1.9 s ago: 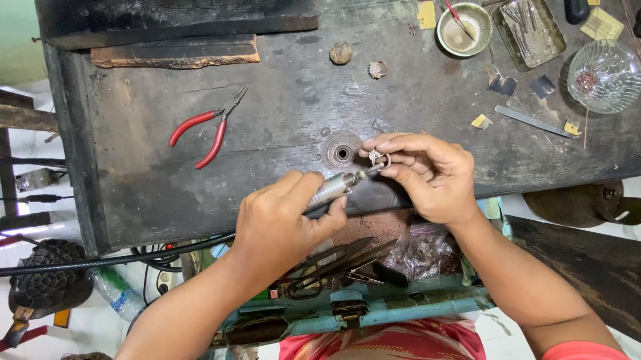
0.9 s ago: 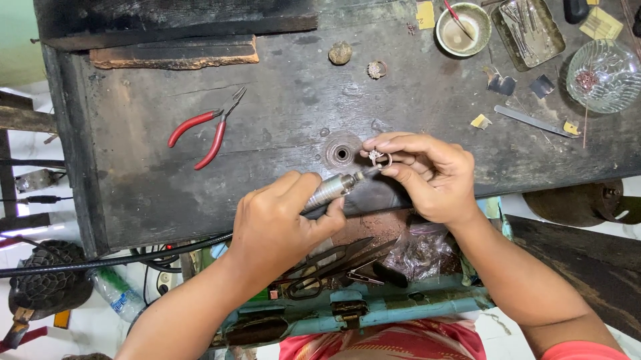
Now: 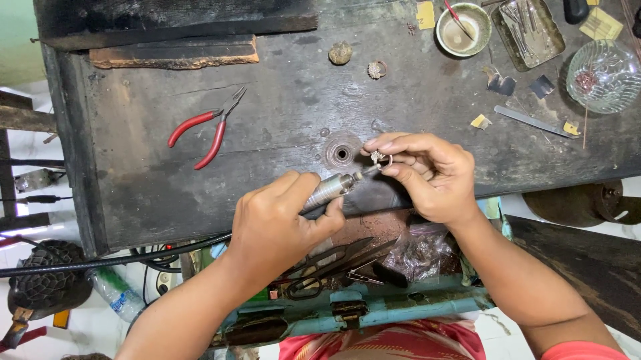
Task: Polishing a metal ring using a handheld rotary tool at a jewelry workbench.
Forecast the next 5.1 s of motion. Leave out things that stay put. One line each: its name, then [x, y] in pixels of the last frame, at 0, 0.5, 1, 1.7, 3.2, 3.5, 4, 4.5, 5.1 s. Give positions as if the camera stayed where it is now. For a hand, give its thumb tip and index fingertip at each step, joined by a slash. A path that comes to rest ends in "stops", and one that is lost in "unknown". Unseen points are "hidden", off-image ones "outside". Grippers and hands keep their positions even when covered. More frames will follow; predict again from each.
left hand: [337, 197]/[317, 191] [335, 196]/[316, 190] [330, 195]/[310, 189] [340, 203]/[320, 195] [337, 193]/[327, 178] [339, 197]/[327, 181] [341, 199]/[328, 187] [339, 196]/[324, 183] [341, 199]/[329, 187]
right hand: [384, 165]/[385, 149] [384, 165]/[385, 150] [386, 166]/[387, 151] [386, 167]/[387, 148] [382, 162]/[392, 149] [381, 164]/[395, 152] [379, 167]/[396, 159] stops

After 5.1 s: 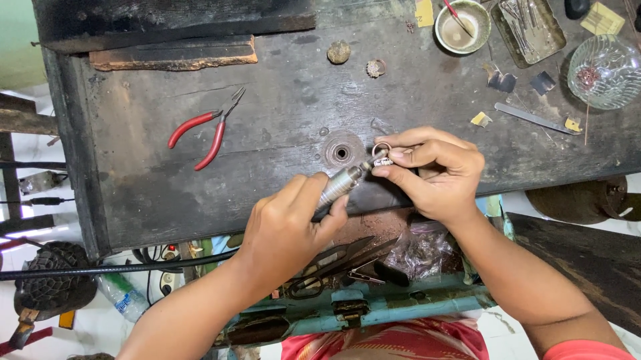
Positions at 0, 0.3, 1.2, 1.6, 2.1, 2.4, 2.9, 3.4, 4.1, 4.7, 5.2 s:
right hand: [376, 164]/[393, 161] [377, 165]/[392, 160] [384, 160]/[396, 158] [387, 160]/[398, 158] [389, 159]/[400, 156] [385, 156]/[396, 156] stops

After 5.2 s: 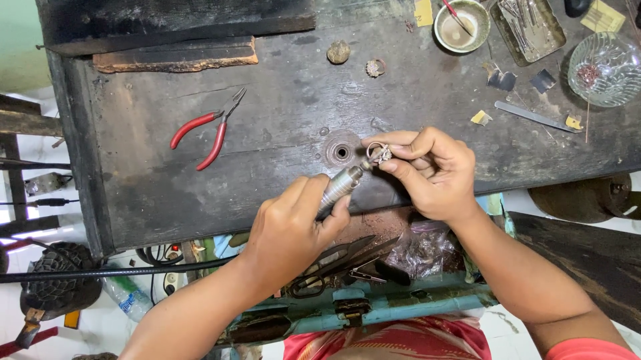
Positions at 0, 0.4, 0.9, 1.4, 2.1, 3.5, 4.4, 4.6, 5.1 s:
silver rotary tool handpiece: [337, 187] [333, 185] [325, 178] [333, 184] [328, 180] [338, 188] [336, 187] [338, 189] [339, 191]
left hand: [343, 198]/[329, 189] [341, 196]/[326, 185] [333, 187]/[319, 179] [340, 195]/[326, 186] [336, 190]/[321, 179] [343, 199]/[330, 187] [341, 197]/[328, 185] [343, 200]/[330, 188] [344, 202]/[332, 190]
right hand: [383, 160]/[395, 158] [385, 157]/[397, 157] [391, 154]/[397, 148] [388, 160]/[401, 148] [389, 154]/[399, 138] [380, 165]/[392, 140] [379, 165]/[393, 144] stops

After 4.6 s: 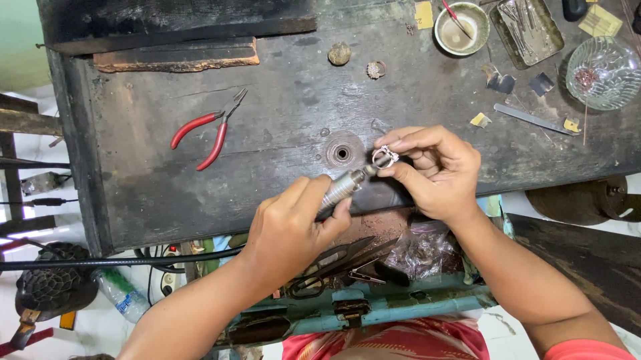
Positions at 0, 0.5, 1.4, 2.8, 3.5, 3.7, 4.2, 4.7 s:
silver rotary tool handpiece: [339, 190] [340, 192] [327, 180] [336, 193] [330, 189] [331, 187] [334, 192] [326, 187]
left hand: [344, 201]/[331, 189] [344, 202]/[333, 191] [335, 190]/[319, 180] [344, 200]/[330, 191] [339, 197]/[323, 187] [338, 196]/[322, 187] [339, 199]/[325, 191] [334, 195]/[318, 189]

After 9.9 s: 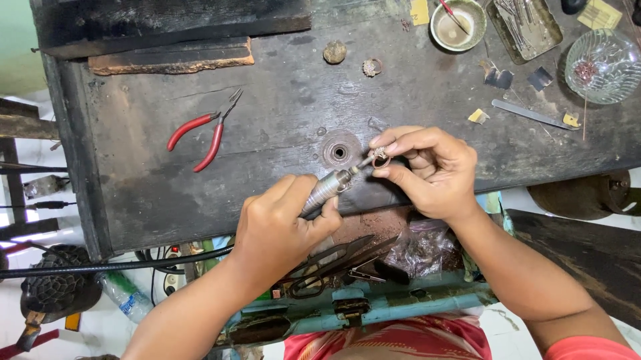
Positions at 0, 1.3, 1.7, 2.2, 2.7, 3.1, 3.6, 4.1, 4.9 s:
silver rotary tool handpiece: [324, 189] [304, 177] [306, 170] [312, 171] [315, 165] [314, 162] [313, 161] [325, 174] [322, 180]
ornate metal ring: [381, 157] [388, 157] [388, 142] [385, 138] [384, 146] [387, 146] [375, 147] [367, 153] [370, 155]
left hand: [333, 197]/[318, 192] [317, 180]/[301, 178] [317, 178]/[302, 175] [323, 180]/[310, 172] [324, 175]/[311, 166] [320, 172]/[310, 163] [321, 172]/[312, 161] [330, 186]/[324, 171] [329, 191]/[319, 180]
right hand: [377, 170]/[390, 152] [379, 168]/[398, 135] [384, 151]/[396, 132] [385, 145]/[396, 135] [381, 154]/[403, 138] [387, 158]/[414, 135] [362, 161]/[367, 143] [364, 157]/[364, 152] [361, 159]/[366, 159]

